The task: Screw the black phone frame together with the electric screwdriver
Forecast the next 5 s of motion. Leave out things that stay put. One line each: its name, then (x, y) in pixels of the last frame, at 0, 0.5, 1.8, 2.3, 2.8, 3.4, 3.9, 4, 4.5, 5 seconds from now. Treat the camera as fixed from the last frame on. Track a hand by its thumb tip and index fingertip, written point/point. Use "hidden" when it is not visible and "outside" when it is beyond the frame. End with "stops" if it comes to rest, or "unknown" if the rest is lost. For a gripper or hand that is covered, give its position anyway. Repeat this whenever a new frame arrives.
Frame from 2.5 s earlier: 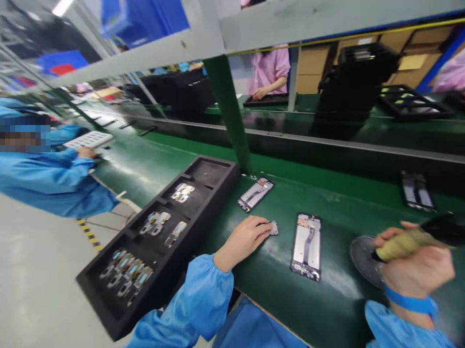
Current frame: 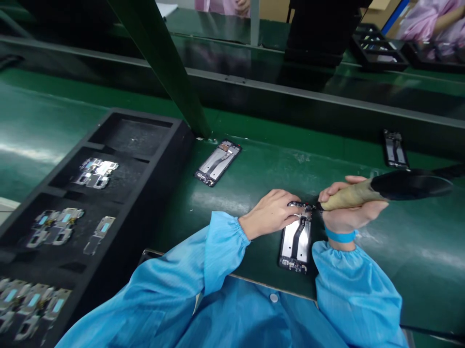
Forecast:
black phone frame: (296, 239) (295, 238) (295, 236) (292, 235) (295, 236) (295, 236) (293, 237) (291, 236) (291, 236) (297, 196)
electric screwdriver: (372, 190) (408, 203) (360, 194) (342, 194) (416, 197) (413, 196) (354, 204) (353, 204) (334, 205) (459, 208)
small metal cover plate: (306, 214) (305, 213) (303, 213) (300, 213) (304, 212) (304, 212) (300, 212) (299, 211) (299, 193) (298, 177)
left hand: (299, 219)/(304, 211) (299, 217)/(304, 211) (282, 199)/(295, 197) (282, 199)/(294, 198) (277, 197)/(293, 196) (278, 199)/(293, 197) (279, 202)/(296, 198) (279, 202)/(296, 198) (278, 201)/(294, 199) (288, 225)/(292, 219)
right hand: (388, 200)/(347, 181) (425, 218)/(370, 186) (383, 210)/(330, 182) (363, 209)/(318, 186) (446, 213)/(382, 187) (448, 214)/(379, 188) (364, 212)/(323, 191) (365, 214)/(322, 192) (342, 220)/(310, 196) outside/(406, 193)

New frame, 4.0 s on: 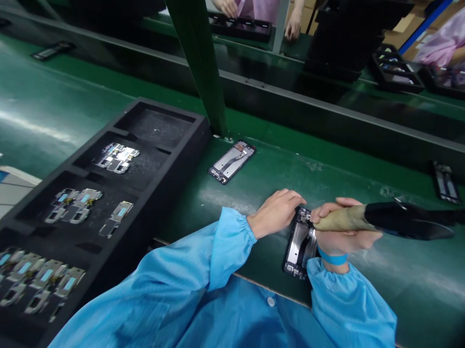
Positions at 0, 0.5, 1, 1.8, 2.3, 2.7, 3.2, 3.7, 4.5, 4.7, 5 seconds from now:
black phone frame: (299, 243) (303, 242) (326, 205) (413, 151) stops
electric screwdriver: (369, 217) (350, 216) outside (429, 221) (444, 226) (447, 227) (452, 226) (408, 215) (411, 205) (454, 220) outside
small metal cover plate: (307, 218) (308, 201) (309, 184) hidden hidden hidden hidden hidden hidden hidden hidden
left hand: (288, 207)/(305, 205) (287, 206)/(303, 206) (294, 231)/(299, 225) (318, 205)/(327, 202) (321, 220)/(327, 219) (318, 210)/(322, 207) (318, 215)/(321, 211) (320, 214)/(325, 208) (291, 205)/(296, 203) (302, 205)/(309, 203) (343, 216)/(349, 220)
right hand: (382, 228)/(337, 202) (359, 231)/(324, 205) outside/(420, 213) (458, 236)/(397, 205) outside/(412, 209) outside/(413, 209) outside/(414, 207) (428, 226)/(382, 202) (426, 210)/(396, 192) outside/(423, 197) outside/(430, 205)

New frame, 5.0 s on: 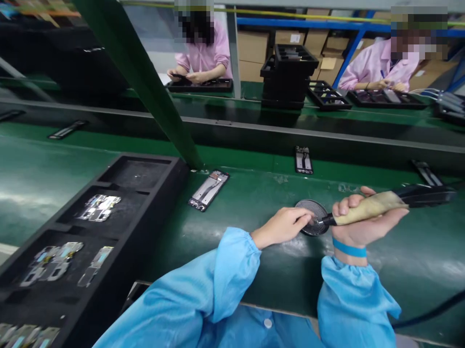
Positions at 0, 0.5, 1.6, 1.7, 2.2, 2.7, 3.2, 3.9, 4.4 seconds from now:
electric screwdriver: (389, 202) (386, 204) (392, 207) (393, 208) (392, 207) (393, 207) (407, 212) (402, 210) (406, 213)
left hand: (309, 217)/(316, 219) (324, 224)/(318, 228) (318, 225)/(314, 226) (321, 226)/(317, 226) (332, 226)/(318, 230) (330, 228)/(317, 231) (312, 216)/(309, 219) (325, 222)/(325, 225) (317, 216)/(317, 220)
right hand: (424, 211)/(362, 191) (426, 207)/(363, 193) (435, 218)/(370, 196) (435, 217)/(370, 195) (432, 213)/(369, 195) (435, 218)/(369, 195) (451, 223)/(382, 197) (446, 223)/(379, 197) (447, 226)/(384, 198)

